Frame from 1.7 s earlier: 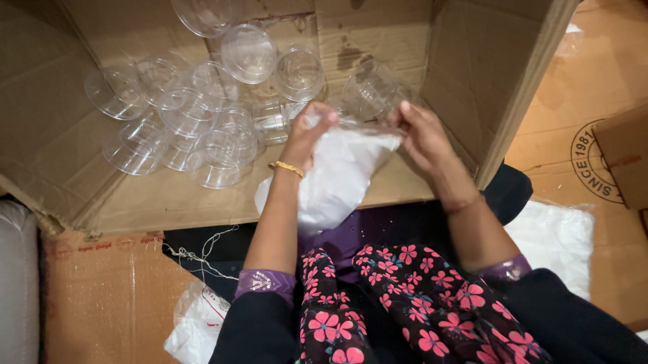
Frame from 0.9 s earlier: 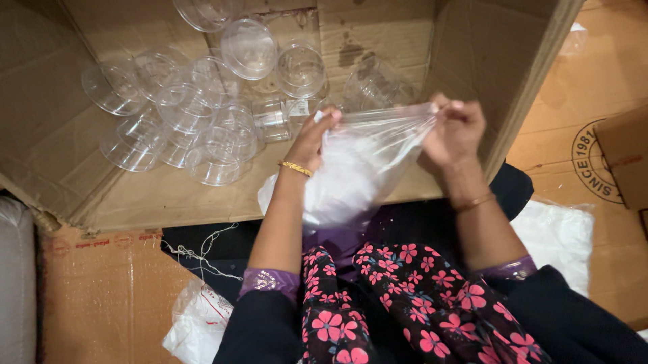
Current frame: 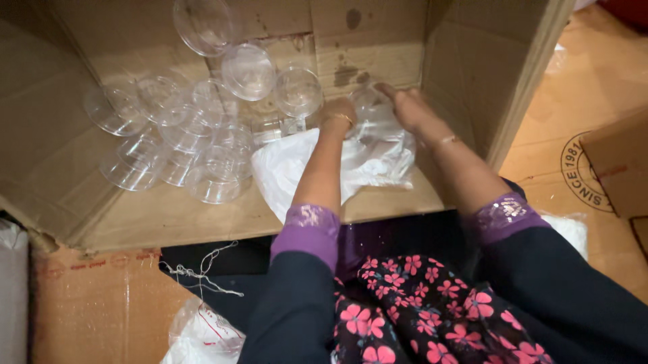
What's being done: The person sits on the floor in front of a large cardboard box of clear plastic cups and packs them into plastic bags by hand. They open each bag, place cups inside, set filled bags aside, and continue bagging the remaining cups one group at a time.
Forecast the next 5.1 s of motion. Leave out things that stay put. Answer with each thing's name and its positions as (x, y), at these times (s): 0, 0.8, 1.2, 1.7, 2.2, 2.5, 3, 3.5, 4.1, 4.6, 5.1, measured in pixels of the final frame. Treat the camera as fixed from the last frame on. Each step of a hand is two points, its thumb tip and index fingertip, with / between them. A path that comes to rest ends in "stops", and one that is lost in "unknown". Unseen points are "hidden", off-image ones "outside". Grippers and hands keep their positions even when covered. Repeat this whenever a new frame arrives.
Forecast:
bundle of white plastic bags: (294, 172) (288, 219) (288, 213) (266, 213) (292, 191) (323, 195) (309, 197) (311, 207) (285, 205) (273, 207) (284, 213)
clear plastic cup: (371, 103) (362, 154) (369, 164) (341, 168) (383, 221) (556, 195) hidden hidden hidden hidden hidden
thin clear plastic bag: (380, 152) (372, 206) (385, 186) (344, 156) (383, 223) (553, 193) (544, 70) stops
clear plastic cup: hidden (340, 129) (340, 129) (340, 129) (340, 129) (340, 129) (340, 129) (340, 129) (340, 129) (359, 176) (344, 164)
thin clear plastic bag: hidden hidden hidden hidden hidden hidden hidden (353, 154) (371, 147) (347, 171) (339, 164)
left hand: (351, 102)/(348, 99) (333, 155)/(331, 153) (341, 143)/(338, 142) (307, 161)/(300, 158) (365, 127)/(362, 123) (354, 136)/(354, 126) (340, 128)/(347, 132) (339, 137)/(344, 140) (323, 126)/(316, 122) (308, 141)/(311, 136) (324, 135)/(331, 139)
right hand: (395, 101)/(373, 75) (399, 165)/(382, 150) (395, 141)/(386, 132) (348, 147)/(343, 153) (391, 151)/(367, 172) (541, 141)/(546, 149) (477, 93)/(475, 83) (371, 144)/(367, 146) (362, 92)/(358, 93) (348, 130)/(343, 136) (367, 123)/(339, 141)

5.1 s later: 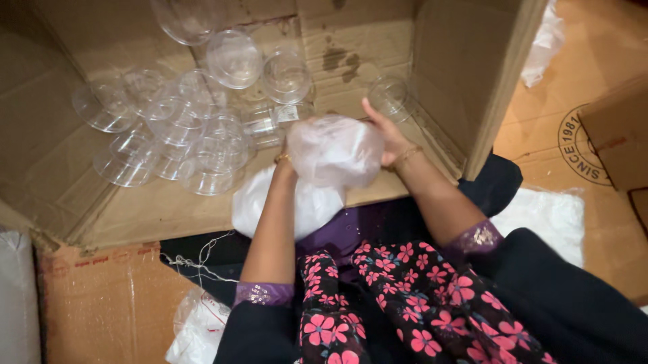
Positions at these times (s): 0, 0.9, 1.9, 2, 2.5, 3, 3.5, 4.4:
bundle of white plastic bags: (283, 202) (309, 184) (310, 191) (309, 190) (312, 171) (263, 196) (258, 196) (257, 210)
clear plastic cup: (391, 98) (391, 98) (391, 98) (391, 98) (391, 98) (338, 142) (341, 157) (331, 140)
thin clear plastic bag: hidden hidden (368, 143) (368, 149) (379, 115) (331, 157) (320, 163) (366, 101)
left hand: (321, 122)/(328, 127) (345, 107)/(354, 119) (343, 111)/(347, 123) (334, 109)/(337, 120) (362, 104)/(358, 103) (313, 128)/(314, 125) (314, 129)/(319, 130) (299, 150)/(297, 133)

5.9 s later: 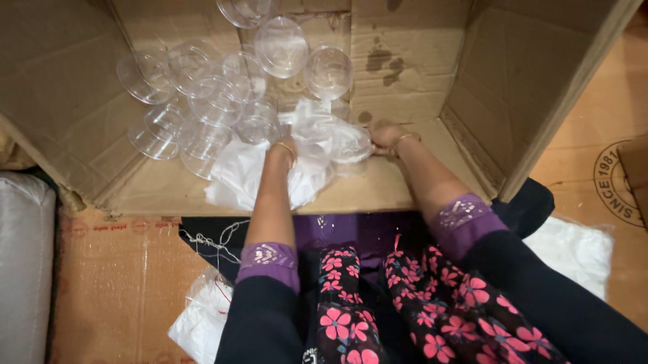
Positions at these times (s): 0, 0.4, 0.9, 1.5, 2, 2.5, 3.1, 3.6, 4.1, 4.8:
bundle of white plastic bags: (263, 174) (270, 181) (229, 178) (267, 194) (295, 192) (275, 193) (265, 184) (264, 191) (324, 188) (164, 249)
clear plastic cup: (346, 150) (366, 146) (571, 220) hidden hidden hidden hidden hidden hidden hidden
thin clear plastic bag: (324, 131) (359, 138) (568, 218) hidden hidden hidden hidden hidden hidden hidden
clear plastic cup: (328, 73) (328, 73) (328, 73) (328, 73) (328, 73) (328, 73) (387, 140) (356, 159) (413, 229) hidden
thin clear plastic bag: hidden hidden hidden hidden (329, 154) (343, 160) (400, 134) (361, 105) (405, 218) hidden
left hand: (308, 150)/(306, 149) (333, 133)/(332, 128) (318, 161)/(307, 158) (298, 116)/(309, 127) (318, 127)/(320, 132) (313, 127)/(306, 137) (325, 129)/(322, 123) (326, 146)/(324, 154) (382, 122)/(385, 123) (242, 181)/(246, 190)
right hand: (347, 130)/(349, 137) (370, 110)/(350, 108) (568, 171)/(566, 171) (470, 87)/(469, 78) (341, 139)/(339, 138) (412, 113)/(399, 122) (377, 148)/(371, 133) (367, 138)/(362, 141) (420, 174)/(406, 194) outside

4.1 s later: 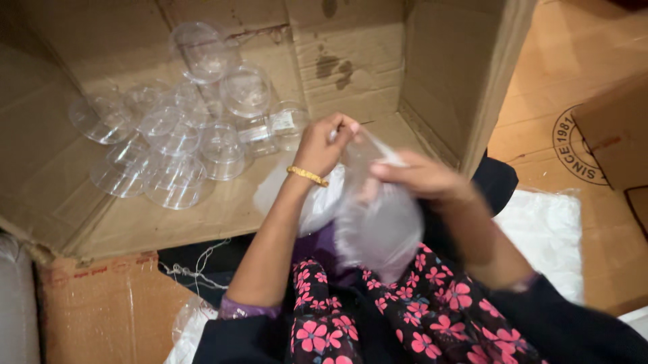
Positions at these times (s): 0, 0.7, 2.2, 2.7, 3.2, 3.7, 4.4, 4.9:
bundle of white plastic bags: (299, 197) (150, 285) (243, 201) (257, 210) (261, 227) (267, 237) (274, 219) (290, 216)
clear plastic cup: (246, 90) (246, 90) (246, 90) (308, 157) (315, 169) (385, 218) hidden hidden
thin clear plastic bag: hidden hidden (319, 153) (343, 163) (330, 141) (404, 207) hidden hidden
left hand: (344, 124)/(348, 125) (220, 203)/(226, 211) (279, 119)/(274, 118) (302, 134)/(298, 133) (298, 169)/(301, 171) (295, 164)/(293, 166) (243, 144)/(248, 138) (279, 141)/(289, 137)
right hand: (384, 169)/(375, 191) outside (326, 101)/(323, 101) (343, 141)/(337, 137) (335, 157)/(330, 145) (395, 161)/(389, 179) outside (302, 158)/(298, 153)

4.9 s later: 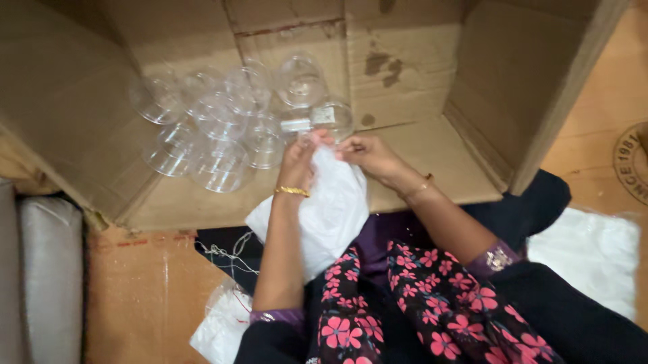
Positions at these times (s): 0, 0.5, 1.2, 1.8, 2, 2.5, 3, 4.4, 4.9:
bundle of white plastic bags: (319, 210) (321, 214) (282, 185) (293, 210) (294, 208) (302, 209) (302, 222) (304, 207) (344, 198)
clear plastic cup: (300, 81) (300, 81) (300, 81) (361, 150) (356, 148) (413, 207) (389, 178) hidden hidden
thin clear plastic bag: hidden (350, 173) (348, 154) (369, 181) (369, 152) (426, 208) (395, 188) hidden hidden
left hand: (315, 136)/(325, 133) (314, 142)/(321, 145) (317, 110)/(319, 105) (337, 134)/(337, 124) (334, 130)/(336, 132) (346, 131)/(352, 131) (352, 166)/(351, 164) (311, 126)/(311, 124) (335, 143)/(334, 137)
right hand: (335, 154)/(331, 149) (353, 146)/(347, 155) (356, 111)/(351, 103) (387, 122)/(382, 117) (369, 126)/(369, 125) (360, 146)/(355, 160) (390, 118)/(383, 137) (388, 135)/(390, 103) (364, 149)/(362, 150)

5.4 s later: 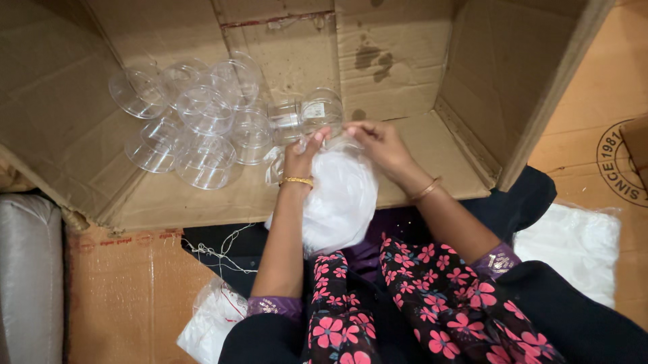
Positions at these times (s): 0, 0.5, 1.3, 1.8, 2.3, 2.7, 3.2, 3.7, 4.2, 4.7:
bundle of white plastic bags: (332, 200) (331, 200) (281, 179) (291, 201) (284, 210) (270, 188) (298, 191) (317, 190) (312, 191) (309, 189)
clear plastic cup: (320, 110) (320, 110) (329, 114) (346, 152) (369, 184) outside hidden hidden hidden hidden
thin clear plastic bag: (342, 147) (342, 150) (351, 138) (348, 137) (371, 186) outside hidden hidden hidden hidden
clear plastic cup: (285, 118) (285, 118) (285, 118) (285, 118) (285, 118) (287, 116) (349, 117) (355, 109) stops
left hand: (322, 135)/(328, 129) (313, 138)/(318, 140) (312, 112)/(311, 114) (316, 126)/(322, 123) (330, 134)/(330, 133) (298, 123)/(270, 97) (329, 110)/(311, 94) (328, 111)/(334, 112) (331, 123)/(334, 117) (309, 110)/(314, 117)
right hand: (353, 132)/(345, 128) (354, 131)/(349, 140) (339, 86)/(334, 92) (355, 123)/(354, 128) (354, 135)/(341, 151) outside outside (349, 136)/(346, 135) (352, 130)/(349, 135) (410, 104)/(405, 110)

